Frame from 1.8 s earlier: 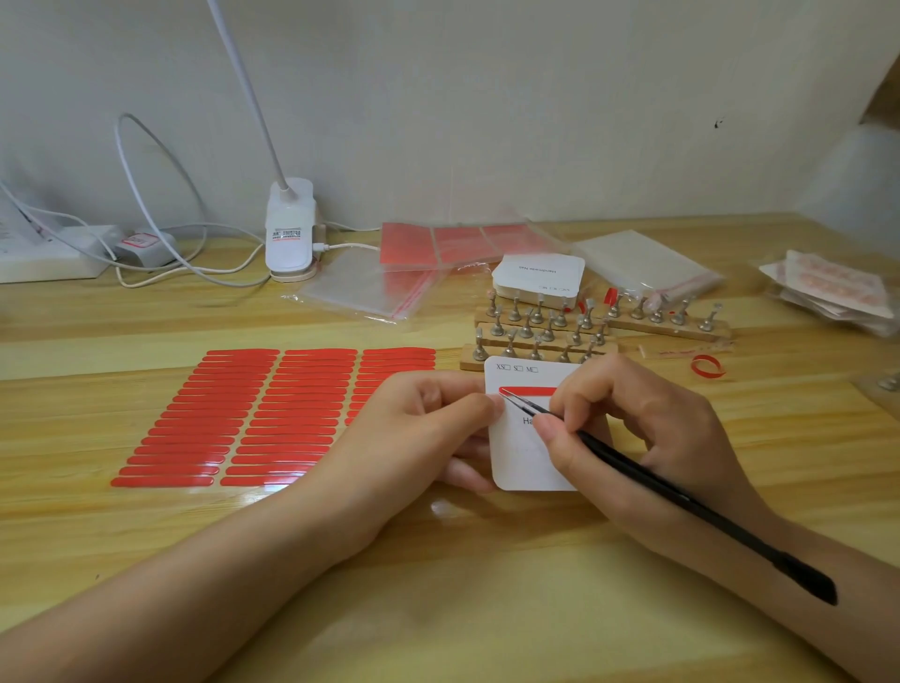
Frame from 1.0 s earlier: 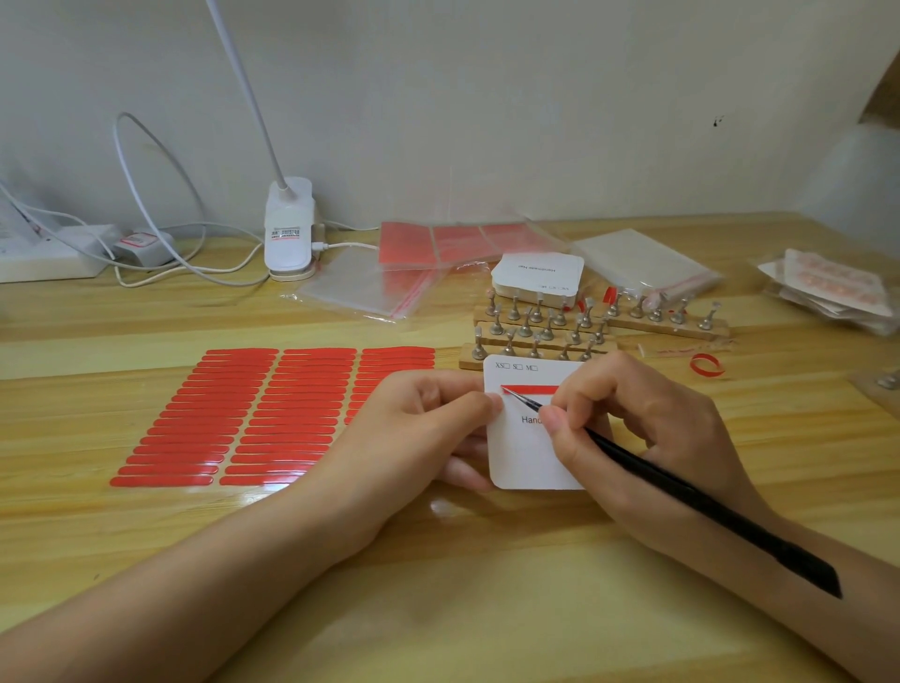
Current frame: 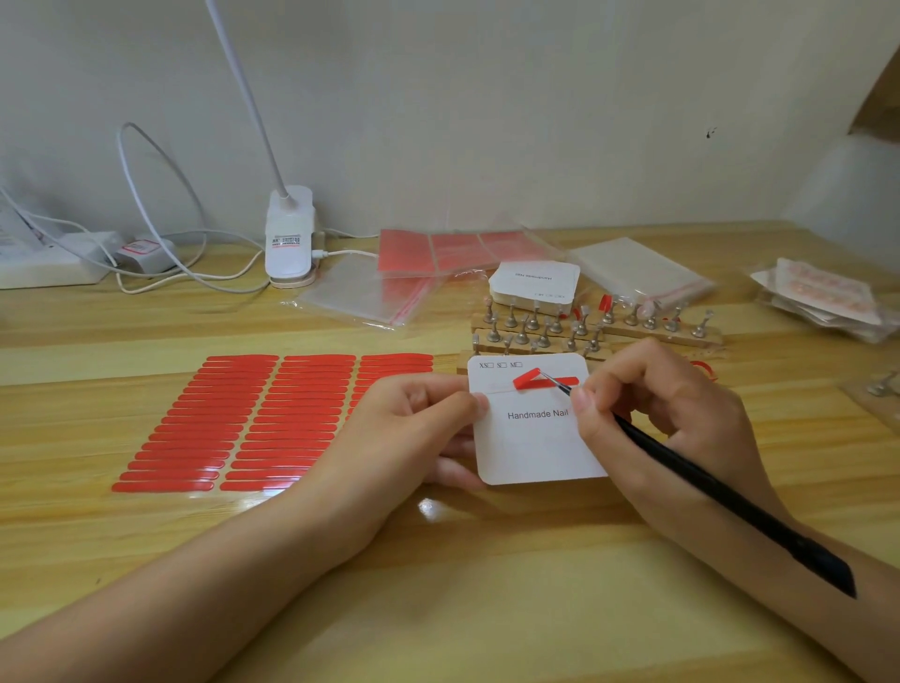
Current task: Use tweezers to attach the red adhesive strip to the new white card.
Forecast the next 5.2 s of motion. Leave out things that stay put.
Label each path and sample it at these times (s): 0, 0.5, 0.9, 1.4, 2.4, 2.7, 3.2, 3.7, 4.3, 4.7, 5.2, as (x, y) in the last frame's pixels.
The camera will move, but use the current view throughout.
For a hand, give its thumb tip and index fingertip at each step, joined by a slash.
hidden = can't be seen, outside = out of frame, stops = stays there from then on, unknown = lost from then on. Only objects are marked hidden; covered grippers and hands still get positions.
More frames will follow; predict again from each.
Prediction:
black tweezers: (697, 479) (737, 443) (822, 381) (847, 349) (676, 404) (530, 404) (466, 440) (460, 455) (477, 448) (522, 404) (595, 343)
white Handmade Nail card: (536, 418) (532, 412) (531, 412) (542, 423) (533, 438) stops
red adhesive strip: (541, 380) (555, 364) (675, 295) (652, 386) stops
red adhesive strip: hidden hidden hidden hidden (381, 413) (381, 413) (381, 413) (381, 413) (379, 403) (398, 379) (442, 322)
left hand: (486, 402)/(525, 418) (478, 399)/(521, 400) (478, 399)/(522, 399) (501, 398)/(542, 395) (360, 439)/(371, 410) (368, 444)/(394, 381) (371, 442)/(384, 366) (370, 441)/(386, 367) (371, 442)/(388, 368) (366, 443)/(391, 376) (345, 438)/(373, 389)
right hand: (569, 394)/(590, 401) (609, 362)/(639, 377) (705, 294)/(735, 303) (698, 342)/(714, 339) (522, 373)/(526, 358) (390, 398)/(419, 397) (361, 432)/(380, 425) (372, 412)/(392, 426) (394, 409)/(389, 405) (426, 369)/(425, 367) (477, 293)/(491, 290)

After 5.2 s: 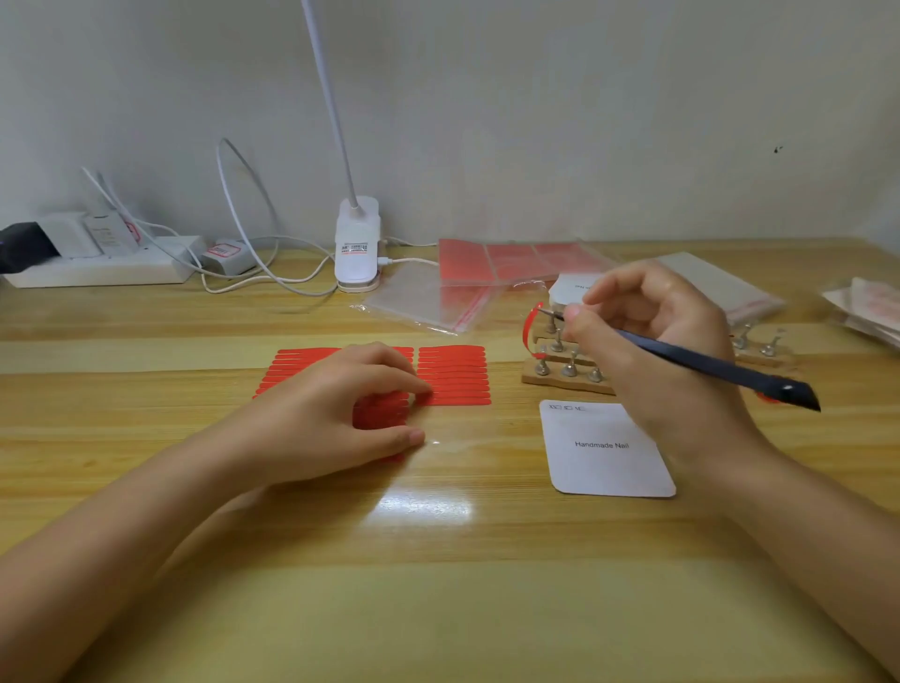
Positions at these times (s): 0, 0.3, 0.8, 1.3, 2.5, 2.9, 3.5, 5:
black tweezers: (682, 358) (760, 367) (769, 517) (733, 544) (811, 444) (797, 453) (765, 495) (721, 509)
red adhesive strip: (529, 331) (571, 319) (624, 403) (628, 409) (643, 400) (638, 407) (621, 457) (618, 469)
left hand: (427, 436)/(446, 391) (481, 385)/(485, 376) (629, 356)/(616, 390) (616, 378)/(602, 409) (611, 400)/(587, 426) (606, 402)/(584, 430) (593, 433)/(577, 463) (586, 459)/(576, 482)
right hand: (559, 305)/(578, 303) (602, 306)/(635, 302) (661, 397)/(658, 417) (647, 410)/(644, 438) (665, 381)/(710, 370) (660, 387)/(704, 380) (639, 448)/(674, 434) (638, 463)/(651, 450)

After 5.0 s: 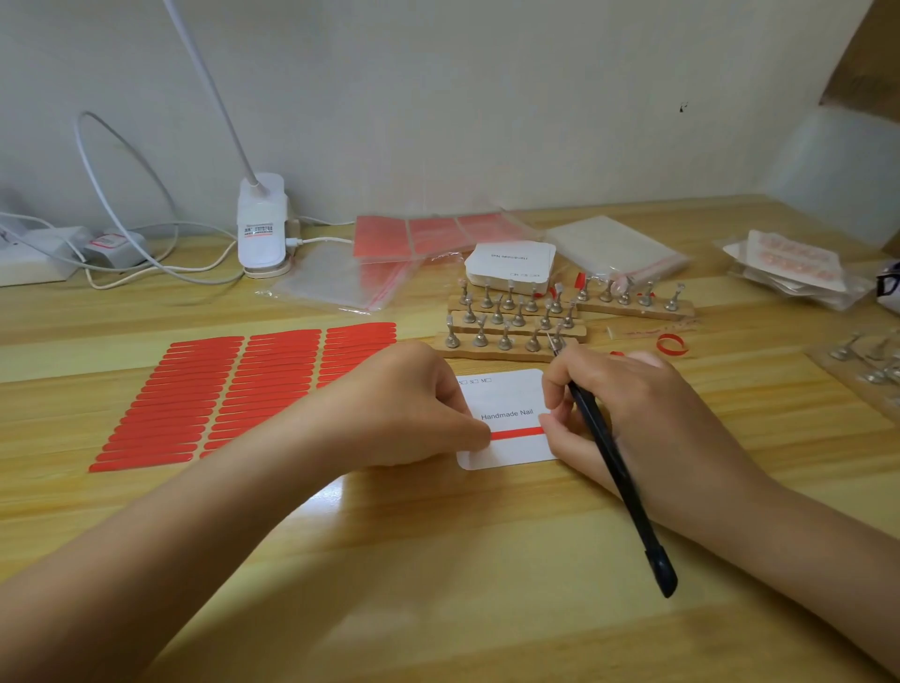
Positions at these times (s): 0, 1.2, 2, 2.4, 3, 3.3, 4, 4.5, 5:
black tweezers: (613, 462) (583, 527) (632, 533) (633, 533) (635, 524) (648, 513) (682, 423) (663, 431) (764, 378)
white Handmade Nail card: (508, 417) (508, 417) (508, 417) (508, 417) (508, 417) (509, 416) (512, 376) (498, 370) (474, 353)
red adhesive strip: (516, 434) (498, 437) (512, 435) (541, 433) (511, 436) (516, 434) (521, 399) (515, 392) (491, 371)
left hand: (489, 427)/(475, 451) (494, 440)/(460, 449) (503, 426)/(477, 419) (535, 459)/(546, 460) (471, 460)/(455, 481) (469, 487)/(450, 505) (480, 408)/(437, 380) (479, 404)/(513, 389) (454, 394)/(495, 365)
right hand: (541, 426)/(547, 411) (532, 451)/(532, 450) (562, 430)/(602, 458) (562, 429)/(606, 455) (567, 433)/(607, 460) (586, 414)/(620, 442) (559, 377)/(608, 361) (548, 370)/(598, 360) (717, 258)/(587, 266)

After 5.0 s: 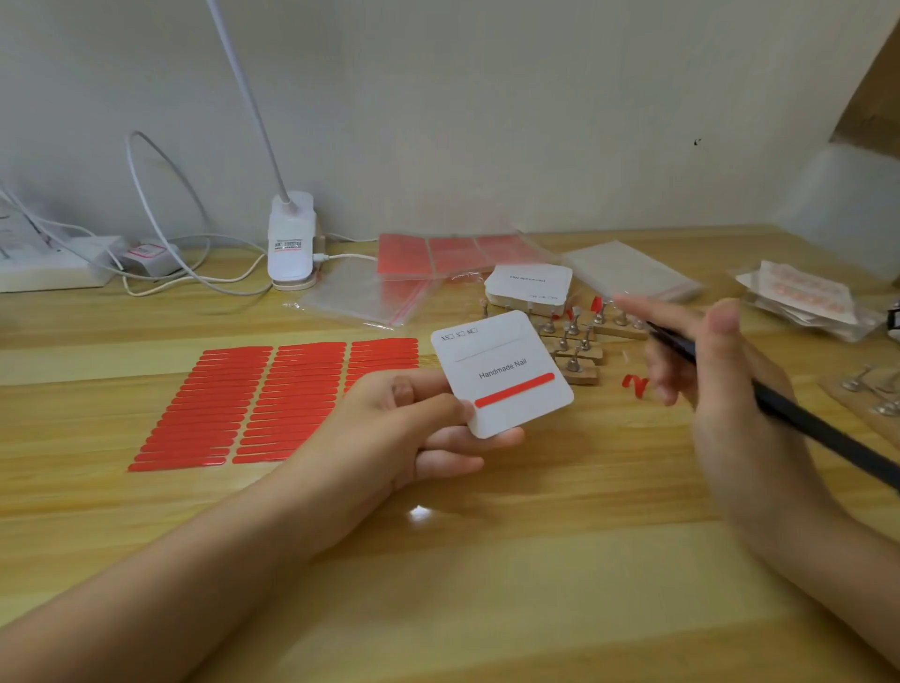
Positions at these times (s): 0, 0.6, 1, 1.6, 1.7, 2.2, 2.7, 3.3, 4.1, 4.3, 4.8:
black tweezers: (780, 408) (694, 429) (639, 484) (635, 480) (637, 479) (642, 476) (636, 486) (633, 487) (641, 479) (644, 477) (659, 463)
right hand: (737, 296)/(612, 296) (606, 348)/(547, 357) (507, 437)/(514, 418) (515, 420)/(513, 422) (516, 421)/(512, 419) (519, 416)/(509, 408) (513, 424)/(509, 413) (513, 421)/(507, 416) (522, 411)/(511, 406) (527, 408)/(513, 405) (544, 393)/(537, 386)

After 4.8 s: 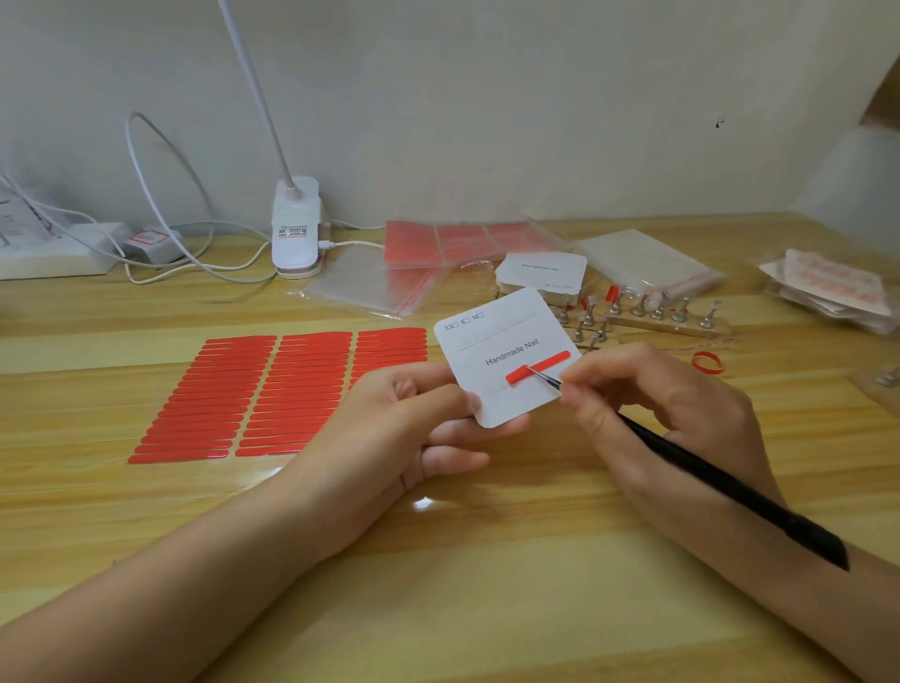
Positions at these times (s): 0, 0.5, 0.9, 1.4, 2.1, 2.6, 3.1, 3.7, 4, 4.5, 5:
black tweezers: (689, 462) (714, 441) (731, 427) (759, 399) (720, 466) (711, 453) (779, 396) (859, 290) (871, 285) (883, 283) (723, 372)
white Handmade Nail card: (509, 355) (509, 353) (508, 354) (508, 353) (510, 354) (519, 362) (518, 361) (532, 395) (530, 401) (521, 411) (531, 413)
red adhesive strip: (537, 368) (543, 359) (552, 349) (580, 332) (561, 348) (572, 358) (632, 309) (694, 307) (688, 328) (680, 361) (684, 357)
left hand: (484, 403)/(523, 370) (483, 401)/(517, 367) (482, 398)/(516, 368) (478, 398)/(513, 366) (482, 400)/(515, 365) (487, 407)/(528, 376) (489, 408)/(526, 373) (487, 414)/(521, 360) (482, 411)/(530, 359) (465, 415)/(465, 317) (460, 410)/(487, 331)
right hand: (563, 386)/(555, 377) (584, 366)/(581, 351) (596, 346)/(601, 341) (636, 317)/(641, 314) (599, 375)/(602, 387) (595, 356)/(587, 353) (655, 306)/(646, 299) (710, 265)/(709, 274) (708, 289)/(712, 300) (775, 221)/(730, 297) (641, 367)/(688, 348)

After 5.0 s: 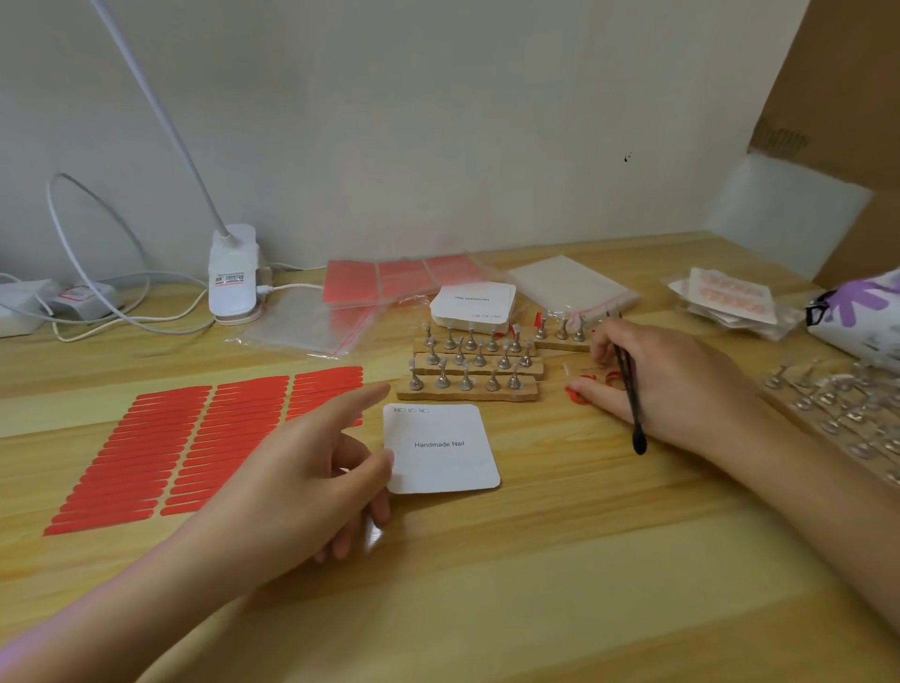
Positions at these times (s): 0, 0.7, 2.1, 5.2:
black tweezers: (630, 387) (698, 339) (586, 442) (586, 442)
red adhesive strip: (578, 393) (623, 380) hidden hidden
red adhesive strip: (591, 377) (667, 384) hidden hidden
red backing strip loop: (616, 379) (675, 399) hidden hidden
left hand: (385, 446)/(404, 369) (409, 404)/(410, 290) (409, 389)/(417, 318) unknown
right hand: (558, 388)/(597, 368) (656, 337)/(640, 329) (553, 366)/(527, 356) unknown

